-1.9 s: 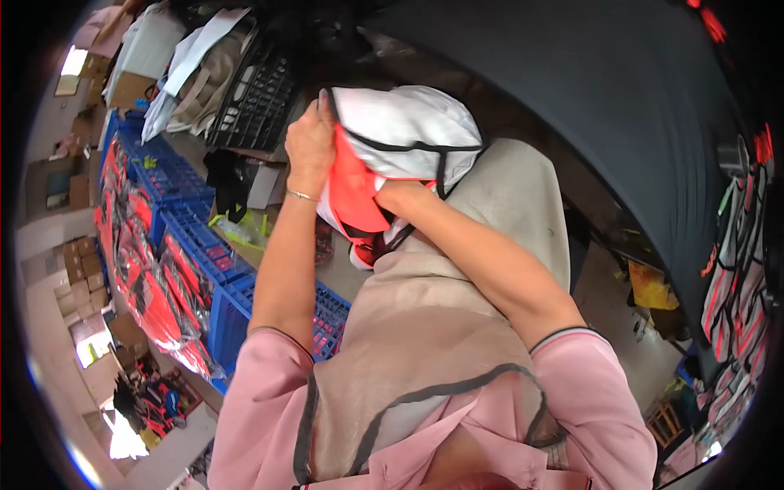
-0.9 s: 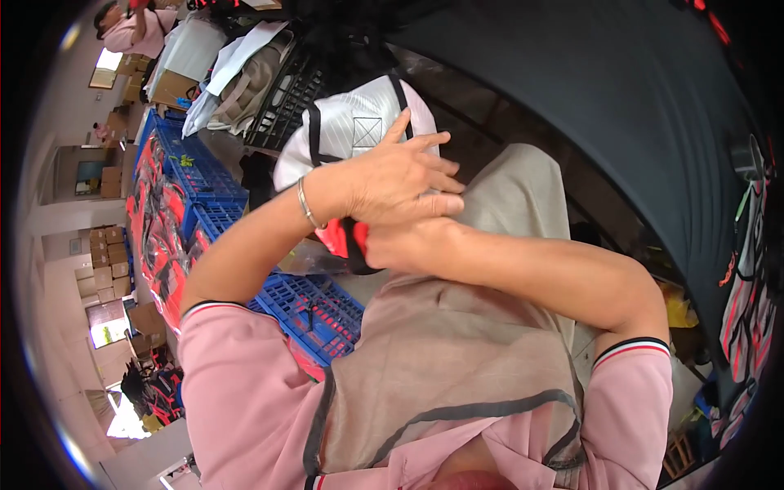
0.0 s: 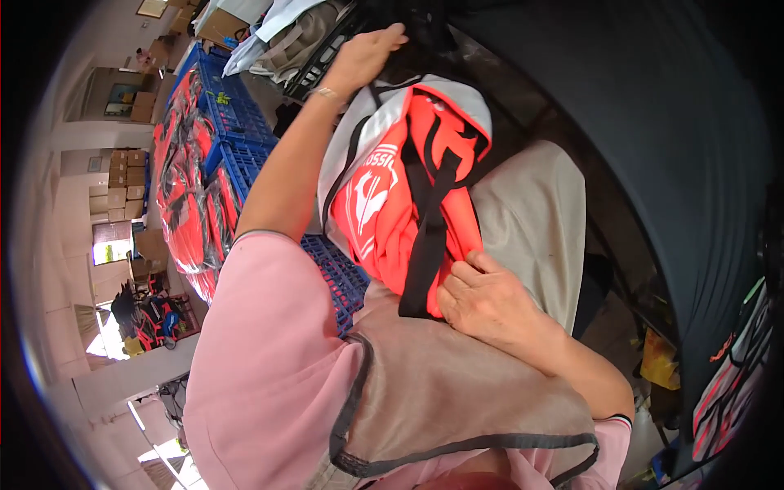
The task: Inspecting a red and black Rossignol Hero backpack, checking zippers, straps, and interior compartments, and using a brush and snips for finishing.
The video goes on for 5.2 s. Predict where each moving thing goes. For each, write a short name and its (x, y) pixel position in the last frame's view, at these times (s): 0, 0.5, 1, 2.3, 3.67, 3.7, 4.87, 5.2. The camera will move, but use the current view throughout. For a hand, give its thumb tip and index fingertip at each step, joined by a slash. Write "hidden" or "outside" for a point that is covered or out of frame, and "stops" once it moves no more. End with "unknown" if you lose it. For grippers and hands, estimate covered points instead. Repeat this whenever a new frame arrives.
red and black Rossignol backpack: (404, 190) (438, 186) (513, 247) (709, 179) (657, 180) (653, 176) (586, 158) (629, 178)
left hand: (394, 26)/(401, 40) (390, 87)/(385, 104) (420, 64)/(426, 45) (518, 19)/(540, 34) (582, 32)/outside (598, 68)/(571, 9) outside (696, 153)/(707, 116)
right hand: (457, 301)/(461, 301) (476, 298)/(482, 298) (573, 428)/(580, 421) (697, 335)/(704, 310) (705, 325)/(703, 313) (705, 325)/(703, 313) (726, 235)/(724, 228) (714, 251)/(705, 247)

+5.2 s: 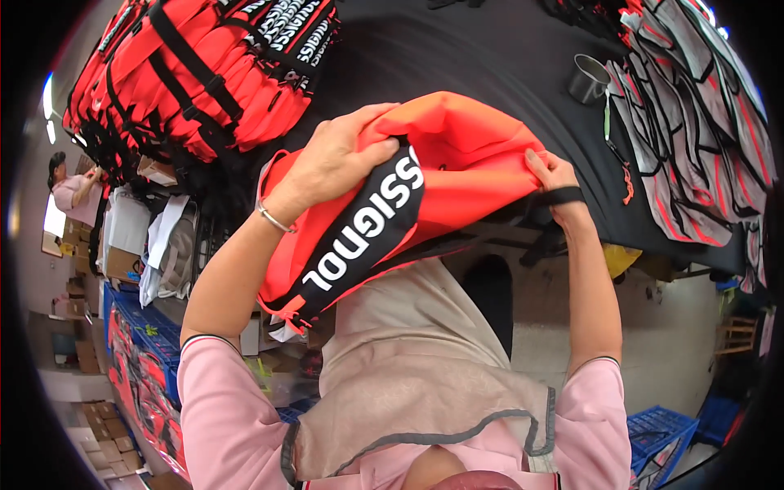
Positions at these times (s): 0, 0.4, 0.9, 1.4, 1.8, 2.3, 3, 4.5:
red and black Rossignol backpack: (398, 198) (401, 196) (390, 221) (431, 256) (409, 247) (414, 248) (390, 283) (411, 285)
left hand: (393, 143)/(393, 108) (393, 135)/(403, 94) (402, 123)/(386, 114) (414, 173)/(402, 148) (458, 338)/(486, 283) (395, 312)/(396, 298) (485, 185)/(489, 125) (413, 297)/(394, 260)
right hand: (524, 155)/(522, 161) (526, 348)/(504, 315) (432, 268)/(437, 266) (488, 343)/(491, 311) (479, 200)/(497, 186) (475, 193)/(494, 169) (452, 275)/(455, 271) (458, 303)/(459, 295)

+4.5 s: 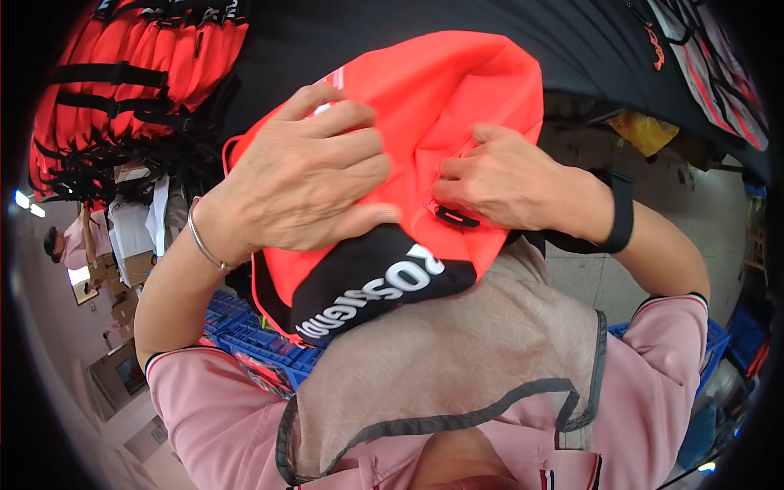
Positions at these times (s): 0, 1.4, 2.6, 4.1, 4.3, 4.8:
red and black Rossignol backpack: (398, 190) (355, 185) (299, 170) (275, 117) (257, 78) (273, 81)
left hand: (394, 211)/(361, 167) (331, 194)/(256, 121) outside/(318, 29) unknown
right hand: (468, 199)/(468, 189) (548, 145)/(562, 138) (509, 179)/(561, 143) (581, 61)/(567, 74) outside outside

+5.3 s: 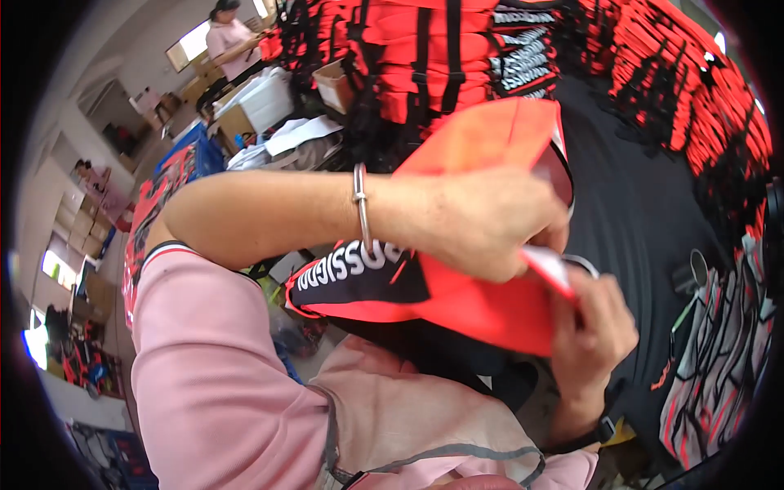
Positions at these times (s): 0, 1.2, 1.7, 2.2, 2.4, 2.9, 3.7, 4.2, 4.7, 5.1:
red and black Rossignol backpack: (447, 276) (523, 227) (570, 134) (537, 160) (571, 176) (564, 201) (542, 213) (534, 220) (546, 222) (541, 222)
left hand: (525, 260)/(544, 249) (486, 62)/(516, 58) outside outside (627, 88)/(616, 41) (557, 204)/(581, 168) (631, 172)/(616, 207) (642, 164)/(617, 193) (545, 100)/(502, 106) (503, 39)/(494, 81)
right hand: (561, 289)/(567, 271) (663, 231)/(631, 227) (711, 162)/(699, 139) (669, 163)/(639, 155) (653, 115)/(632, 122) (652, 130)/(619, 142) (647, 102)/(636, 118) (629, 250)/(646, 248) (677, 297)/(708, 287) (709, 323)/(717, 311)

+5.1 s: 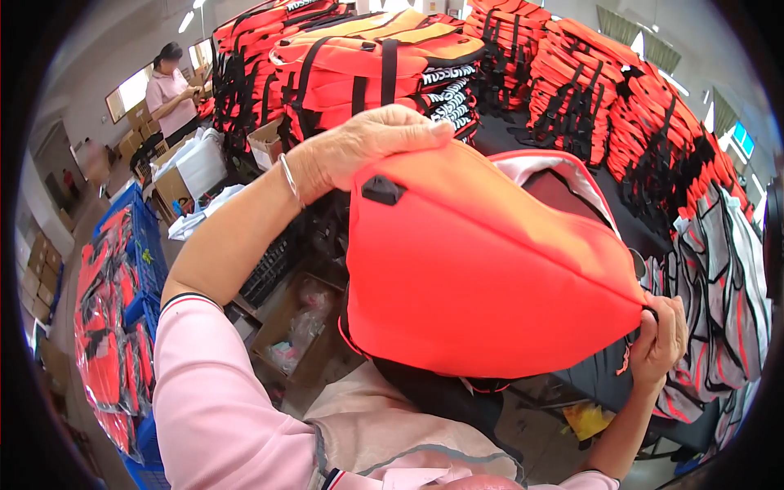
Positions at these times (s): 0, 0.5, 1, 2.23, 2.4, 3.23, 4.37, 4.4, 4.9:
red and black Rossignol backpack: (484, 269) (490, 321) (512, 290) (493, 286) (488, 287) (526, 301) (502, 280) stops
left hand: (444, 121)/(437, 159) (446, 226)/(461, 154) (496, 181)/(553, 139) (546, 189)/(555, 180) (479, 197)/(488, 154) (482, 224)/(472, 229) (468, 193)/(470, 167) (465, 202)/(468, 173) (456, 177)/(461, 146)
right hand: (646, 307)/(651, 296) (601, 224)/(586, 245) (601, 293)/(585, 302) (617, 259)/(619, 268) (629, 279)/(631, 292) (532, 216)/(537, 204) (519, 164)/(517, 150) (520, 162)/(520, 151) (514, 202)/(524, 207)

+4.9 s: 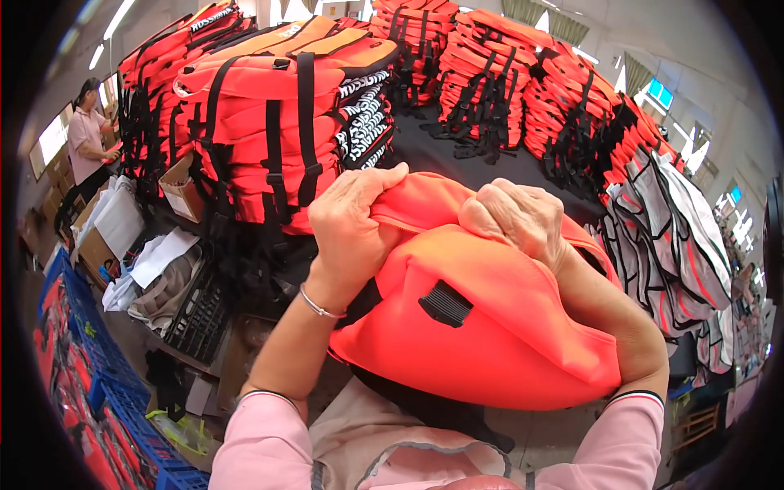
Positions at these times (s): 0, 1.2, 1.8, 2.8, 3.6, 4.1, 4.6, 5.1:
red and black Rossignol backpack: (472, 300) (512, 277) (388, 272) (458, 279) (514, 321) (472, 342) (481, 331) (460, 311)
left hand: (403, 203)/(405, 170) (346, 316)/(340, 290) (400, 113)/(400, 100) (441, 76)/(410, 110) (461, 126)/(445, 125) (534, 299)/(498, 250) (531, 314)/(517, 290) (516, 248)/(519, 242)
right hand: (471, 221)/(485, 227) (617, 146)/(621, 138) (600, 198)/(599, 180) (560, 217)/(552, 233) (652, 226)/(621, 223) (537, 273)/(522, 285) (547, 326)/(523, 298) (532, 272)/(544, 273)

